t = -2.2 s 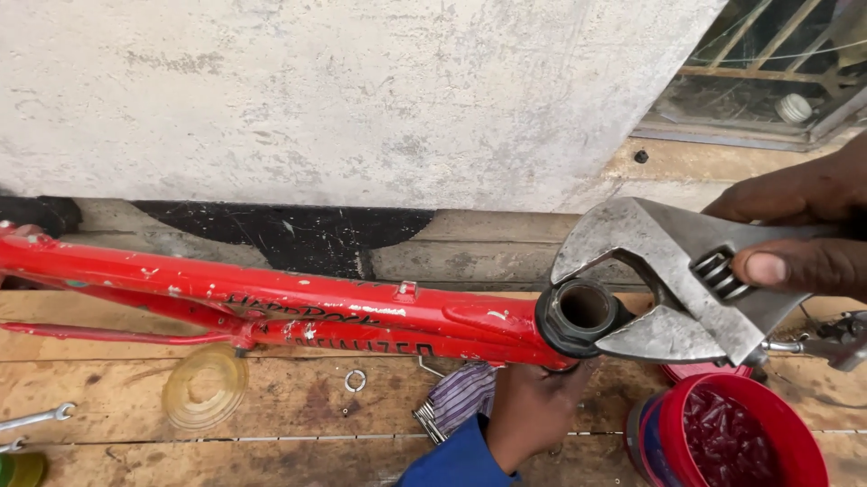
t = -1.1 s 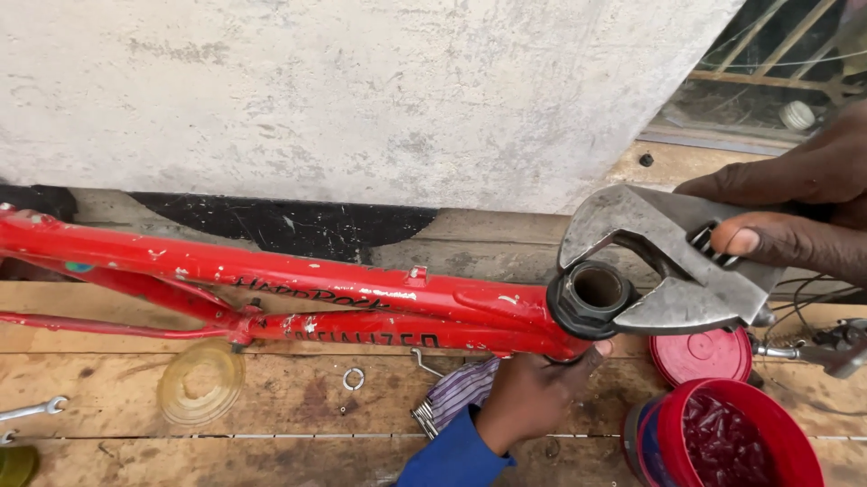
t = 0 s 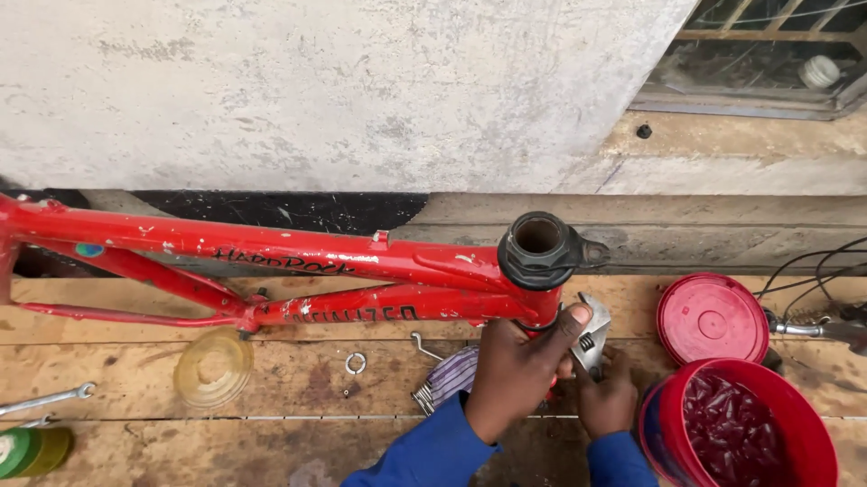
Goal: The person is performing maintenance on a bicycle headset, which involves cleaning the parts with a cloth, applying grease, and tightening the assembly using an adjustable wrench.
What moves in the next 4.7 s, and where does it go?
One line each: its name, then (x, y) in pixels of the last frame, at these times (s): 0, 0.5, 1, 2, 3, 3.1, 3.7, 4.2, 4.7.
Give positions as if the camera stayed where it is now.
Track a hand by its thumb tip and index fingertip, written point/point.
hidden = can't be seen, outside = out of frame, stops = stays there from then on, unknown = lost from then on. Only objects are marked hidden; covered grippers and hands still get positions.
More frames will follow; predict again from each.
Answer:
red bicycle frame: (278, 264) (279, 262) (276, 270) (214, 250) (216, 261) (217, 253) (217, 261) (208, 284) (221, 269)
red bicycle fork: (542, 354) (544, 356) (538, 360) (482, 364) (475, 377) (475, 372) (480, 368) (497, 399) (495, 398)
left hand: (585, 315)/(564, 358) (524, 344)/(509, 347) (441, 317)/(423, 322) (375, 278)/(383, 268) (371, 279)/(379, 288) (373, 279)/(383, 288) (377, 281)/(388, 281) (381, 296)/(391, 289) (383, 292)/(391, 303)
right hand: (576, 362)/(601, 353) (576, 368)/(599, 369) (502, 399)/(536, 322) (489, 424)/(531, 333) (490, 421)/(532, 329) (487, 424)/(538, 328) (488, 413)/(549, 337) (517, 436)/(519, 342) (504, 448)/(519, 341)

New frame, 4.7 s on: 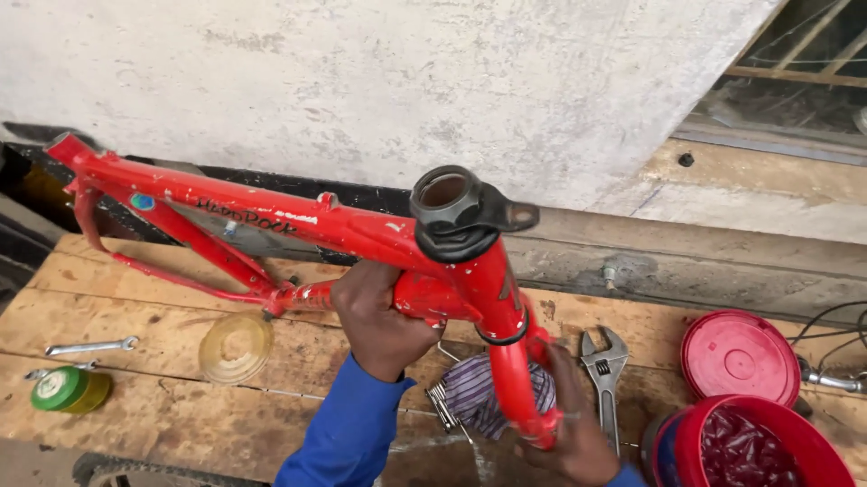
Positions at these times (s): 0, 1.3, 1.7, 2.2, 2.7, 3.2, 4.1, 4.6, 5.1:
red bicycle frame: (284, 233) (274, 235) (274, 238) (277, 234) (275, 249) (290, 227) (291, 232) (345, 245) (342, 239)
red bicycle fork: (519, 376) (505, 367) (515, 355) (506, 351) (549, 368) (548, 343) (528, 342) (553, 354) (557, 354)
left hand: (421, 274)/(428, 284) (413, 279)/(423, 282) (412, 278)/(427, 268) (415, 276)/(427, 266) (445, 286)/(441, 293) (438, 265)/(439, 276) (447, 270)/(447, 272) (473, 292)/(472, 283) (509, 323)/(477, 264)
right hand: (514, 447)/(539, 346) (529, 452)/(570, 346) (564, 422)/(575, 404) (500, 421)/(502, 401) (518, 379)/(529, 381) (581, 413)/(558, 386) (476, 395)/(505, 389) (507, 396)/(524, 405) (581, 416)/(609, 395)

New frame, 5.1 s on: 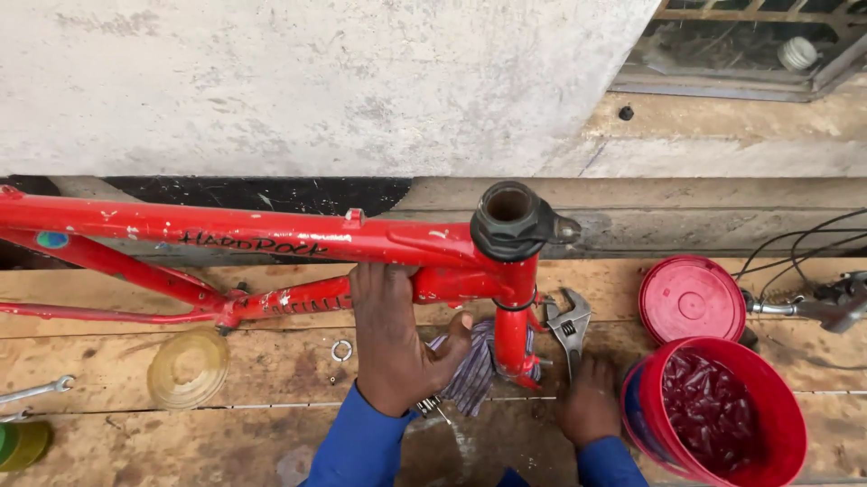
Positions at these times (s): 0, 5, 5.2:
large adjustable wrench: (572, 341) (699, 258) (703, 229)
red bicycle frame: (264, 248) (258, 264) (257, 243)
left hand: (463, 312)/(422, 254) (561, 327)/(553, 359) (557, 304)/(527, 339)
right hand: (555, 379)/(579, 355) (803, 254)/(741, 181) (753, 261)/(731, 163)

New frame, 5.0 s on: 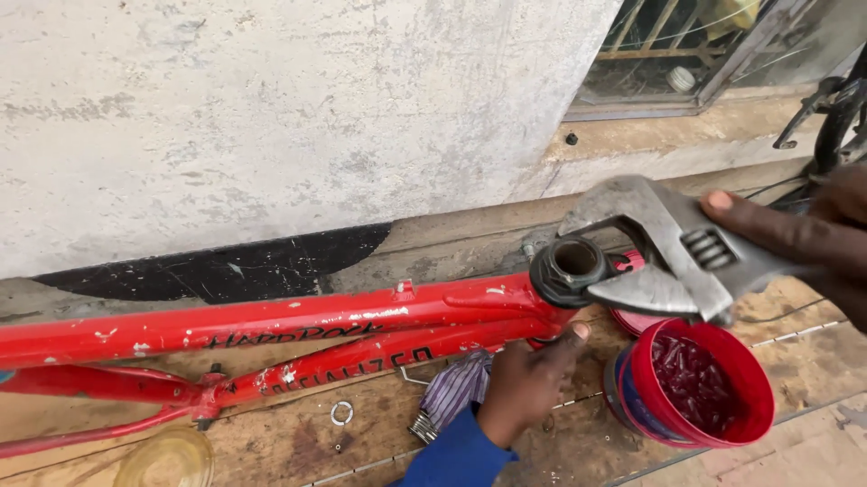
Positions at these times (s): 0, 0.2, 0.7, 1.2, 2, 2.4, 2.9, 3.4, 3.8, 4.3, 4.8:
large adjustable wrench: (704, 254) (694, 230) (592, 357) (569, 365) (651, 359) stops
red bicycle frame: (284, 338) (287, 316) (296, 330) (310, 322) (298, 327) (296, 328) (294, 327) (290, 330) stops
black headset locknut: (576, 261) (576, 261) (576, 261) (576, 261) (560, 250) (554, 252) (548, 252) (548, 252) (549, 252) (556, 253) (559, 253)
left hand: (581, 337)/(579, 368) (579, 316)/(558, 354) (592, 318)/(586, 337) (615, 356)/(561, 340) (646, 283)/(603, 212) (651, 310)/(576, 195) (622, 296)/(572, 222) (638, 308)/(538, 201) (627, 296)/(558, 198) (638, 265)/(595, 210) (647, 266)/(600, 202)
right hand: (774, 238)/(723, 189) (732, 249)/(703, 175) (585, 388)/(604, 361) (565, 394)/(583, 367) (507, 347)/(527, 296) (514, 339)/(527, 292) (523, 328)/(533, 307) (524, 331)/(533, 331) (517, 327)/(537, 316) (516, 334)/(536, 315) (510, 339)/(526, 309)

